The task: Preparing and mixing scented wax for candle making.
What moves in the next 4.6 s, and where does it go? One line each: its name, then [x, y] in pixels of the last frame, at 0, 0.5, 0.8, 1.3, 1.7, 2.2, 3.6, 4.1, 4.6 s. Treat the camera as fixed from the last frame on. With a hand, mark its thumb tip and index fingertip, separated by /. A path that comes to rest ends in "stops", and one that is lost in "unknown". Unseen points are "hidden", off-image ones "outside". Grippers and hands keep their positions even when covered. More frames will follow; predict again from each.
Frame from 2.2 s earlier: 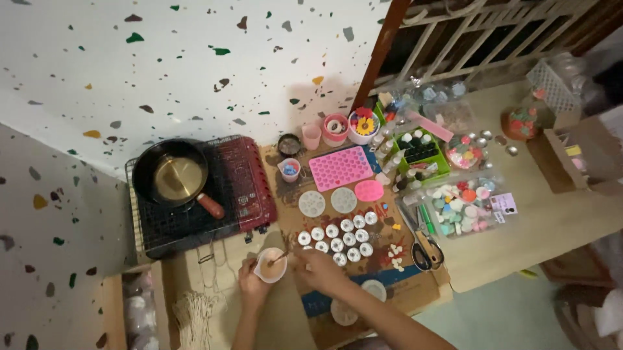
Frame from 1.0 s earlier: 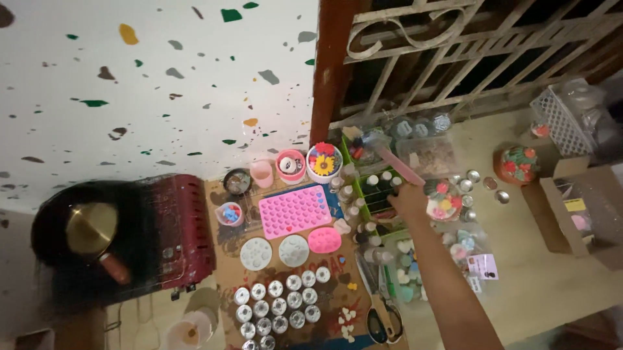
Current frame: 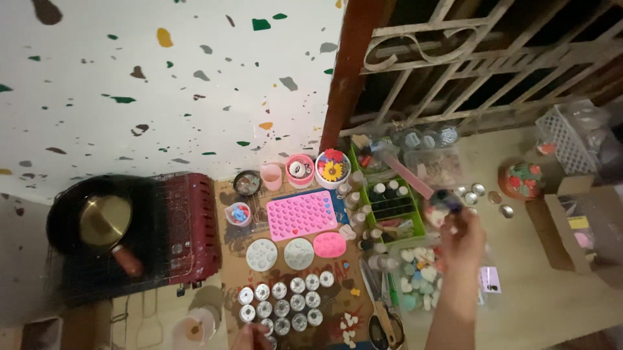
small dark dropper bottle: [445, 201] [281, 328] outside outside outside [175, 337] [175, 339] outside [242, 334]
black bottle cap: [455, 208] [291, 324] outside outside outside [246, 345] outside outside [257, 335]
left hand: [245, 327]/[267, 331] outside/[262, 349] outside outside outside [180, 341]/[180, 341] [183, 340]/[178, 346] outside [229, 335]/[236, 332]
right hand: [450, 215]/[445, 217] [310, 310]/[310, 317] [257, 330]/outside outside outside/[204, 348] outside/[248, 339] outside/[245, 346] outside outside

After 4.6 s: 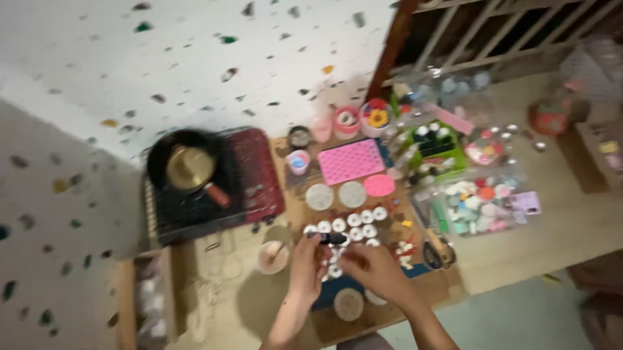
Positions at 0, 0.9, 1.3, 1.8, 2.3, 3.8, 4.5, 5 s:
clear fragrance bottle with yellow-edged label: hidden hidden hidden hidden hidden hidden [435, 131] [419, 138]
left hand: [316, 238]/[320, 237] [352, 208]/[353, 218] [347, 202]/[349, 198] [321, 223]/[338, 227] [330, 226]/[346, 230] [352, 236]/[370, 241] [364, 227]/[381, 234] [365, 223]/[381, 230]
right hand: [346, 263]/[346, 259] [447, 149]/[449, 142] [432, 143]/[436, 146] [403, 142]/[405, 138] [425, 123]/[420, 124] [422, 147]/[418, 143] [463, 113]/[458, 110] [433, 129]/[432, 126]

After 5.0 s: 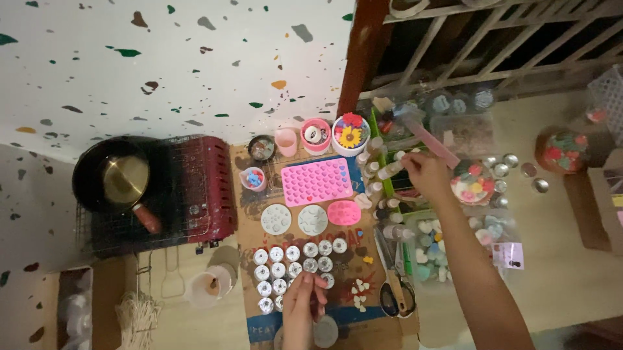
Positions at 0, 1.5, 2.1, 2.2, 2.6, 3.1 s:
left hand: [305, 276]/[323, 284] [301, 284]/[319, 291] stops
right hand: [405, 162]/[406, 158] [410, 177]/[408, 174] [406, 173]/[403, 171] [402, 174]/[402, 172] [383, 183]/[382, 179] [394, 220]/[409, 219]

